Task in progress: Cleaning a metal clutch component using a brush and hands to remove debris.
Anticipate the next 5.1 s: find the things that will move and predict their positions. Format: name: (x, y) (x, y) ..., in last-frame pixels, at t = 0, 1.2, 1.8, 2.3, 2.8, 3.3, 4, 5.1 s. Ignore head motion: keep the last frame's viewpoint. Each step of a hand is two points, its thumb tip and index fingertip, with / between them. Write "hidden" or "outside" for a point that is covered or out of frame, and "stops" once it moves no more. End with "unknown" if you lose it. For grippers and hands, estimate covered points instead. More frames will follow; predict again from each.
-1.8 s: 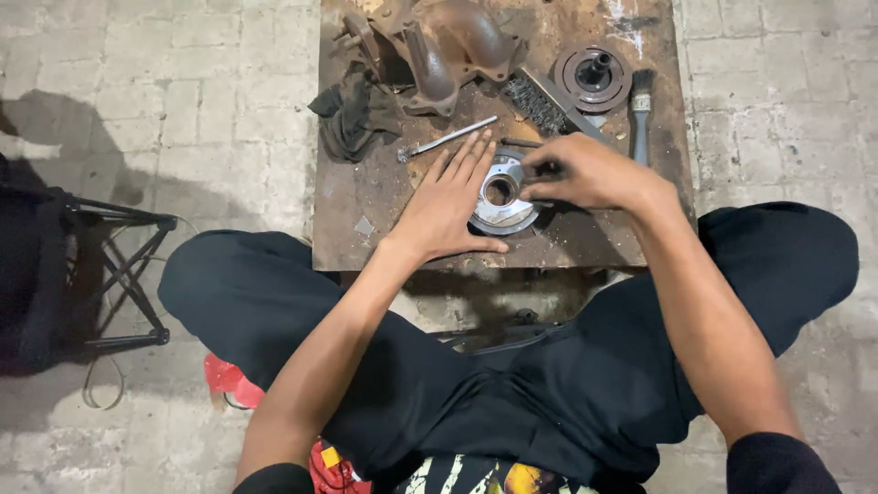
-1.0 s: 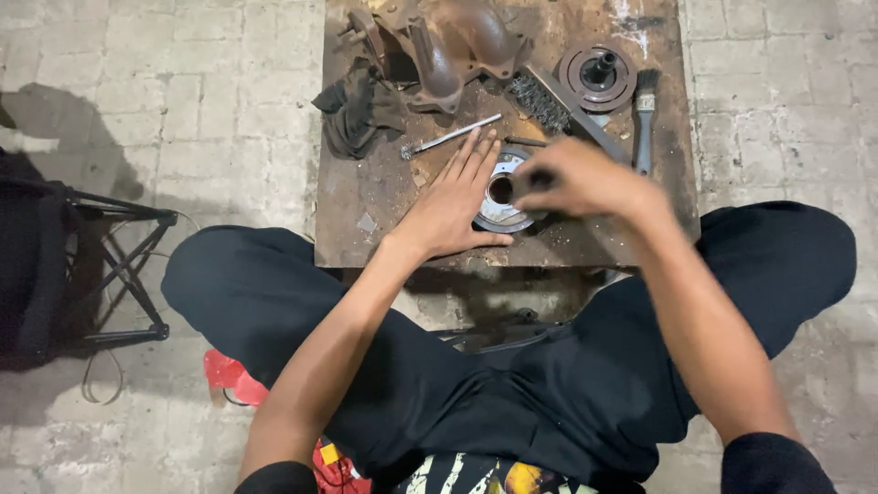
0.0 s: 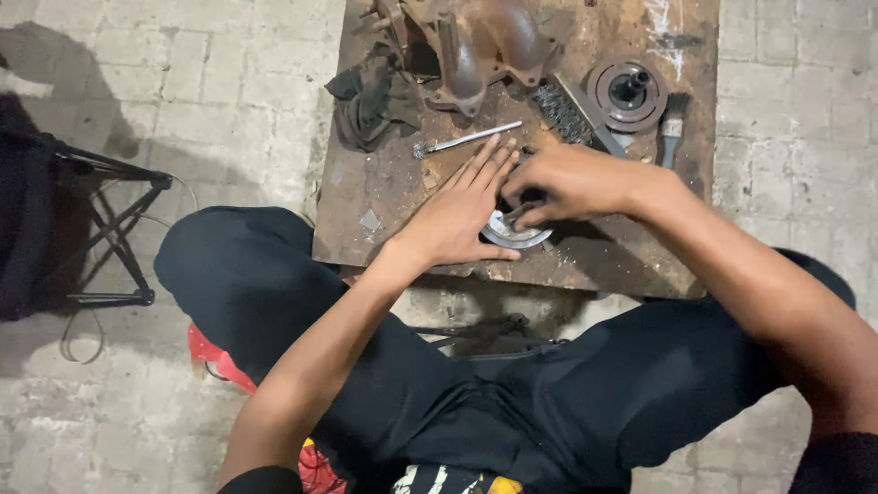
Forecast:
small folded piece of dark sandpaper: (517, 210) (514, 208) (515, 215) (511, 214) (538, 205) (508, 216) (541, 198) (531, 211)
right hand: (523, 237)/(515, 212) (515, 239)/(514, 209) (515, 244)/(516, 219) (512, 240)/(511, 214) (537, 224)/(535, 203) (509, 234)/(503, 217) (542, 218)/(542, 197) (533, 233)/(532, 211)

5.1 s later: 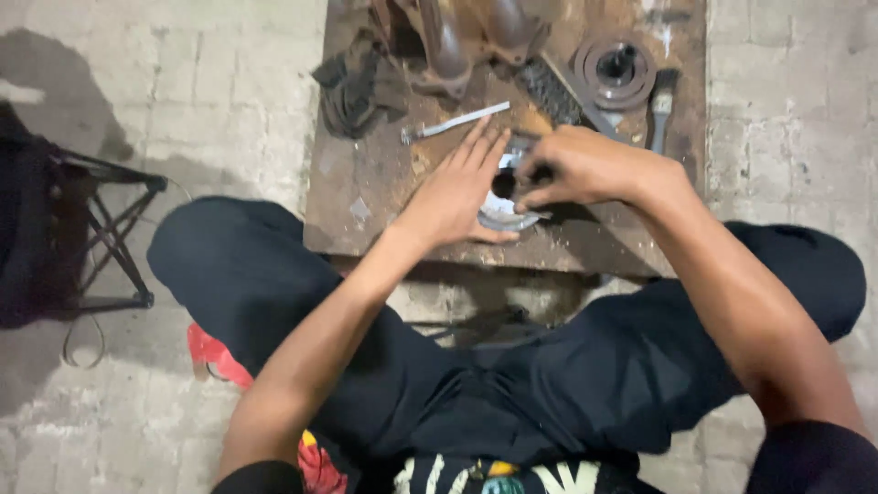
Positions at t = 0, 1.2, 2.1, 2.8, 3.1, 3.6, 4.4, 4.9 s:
small folded piece of dark sandpaper: (523, 191) (527, 179) (505, 194) (505, 192) (537, 172) (503, 193) (496, 197) (536, 181)
right hand: (525, 213)/(523, 192) (523, 198)/(525, 177) (500, 213)/(504, 194) (504, 216)/(506, 193) (533, 201)/(537, 175) (504, 215)/(506, 188) (501, 219)/(491, 199) (539, 198)/(518, 172)

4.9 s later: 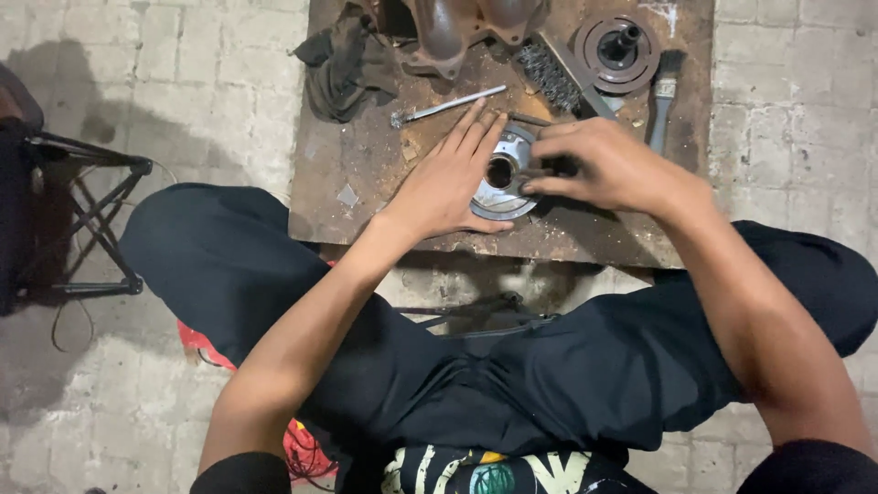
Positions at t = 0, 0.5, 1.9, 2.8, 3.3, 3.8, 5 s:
small folded piece of dark sandpaper: (531, 173) (517, 176) (509, 178) (516, 178) (495, 189) stops
right hand: (534, 191)/(512, 164) (526, 191)/(507, 159) (513, 197)/(492, 179) (519, 206)/(523, 181) (500, 207)/(502, 188) (499, 206)/(518, 186) (504, 206)/(506, 183)

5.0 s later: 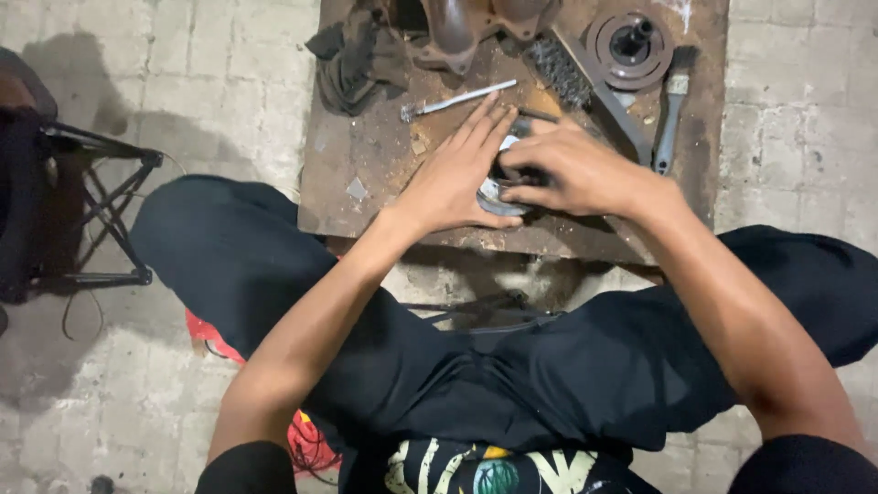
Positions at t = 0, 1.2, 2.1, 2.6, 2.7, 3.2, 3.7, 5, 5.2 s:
small folded piece of dark sandpaper: (512, 180) (515, 177) (529, 169) (508, 176) (511, 174) (543, 165) (528, 188) (513, 181) (513, 176)
right hand: (514, 201)/(516, 178) (518, 203)/(514, 172) (533, 188)/(533, 166) (503, 194)/(494, 177) (508, 190)/(499, 168) (538, 180)/(561, 181) (527, 185)/(537, 198) (517, 184)/(530, 213) (516, 183)/(532, 207)

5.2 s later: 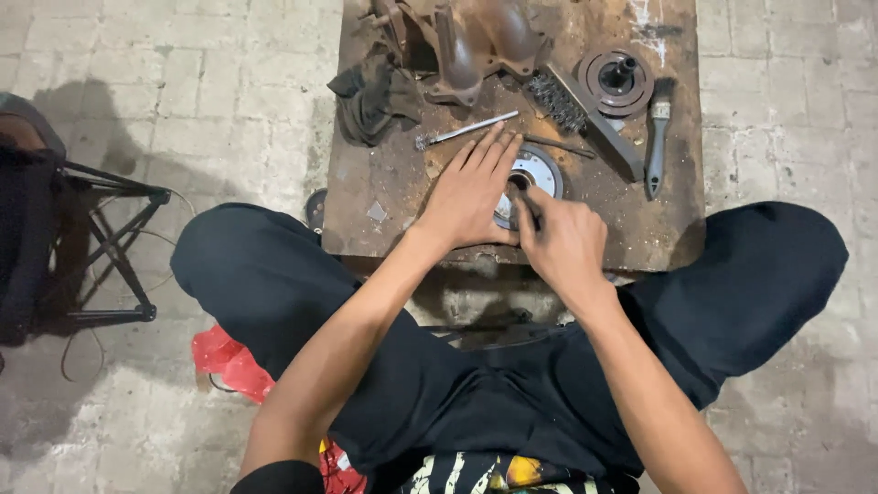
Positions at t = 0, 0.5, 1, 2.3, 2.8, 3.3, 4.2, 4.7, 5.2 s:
small folded piece of dark sandpaper: (519, 196) (516, 201) (512, 193) (541, 190) (537, 185) (528, 192) stops
right hand: (522, 202)/(537, 224) (518, 210)/(533, 229) (519, 201)/(534, 214) (546, 207)/(546, 192) (541, 200)/(539, 188) (528, 206)/(506, 193) (520, 211)/(535, 197) (528, 211)/(532, 159) (529, 214)/(522, 188)

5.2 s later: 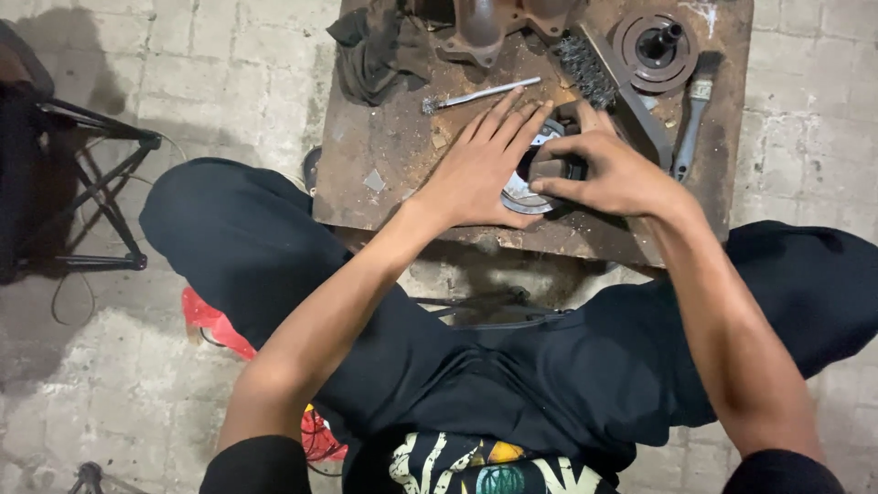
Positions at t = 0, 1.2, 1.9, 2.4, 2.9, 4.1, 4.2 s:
right hand: (542, 191)/(537, 162) (532, 183)/(544, 158) (524, 181)/(546, 166) (520, 182)/(539, 165) (530, 188)/(538, 154) (548, 186)/(552, 167) (546, 195)/(549, 176)

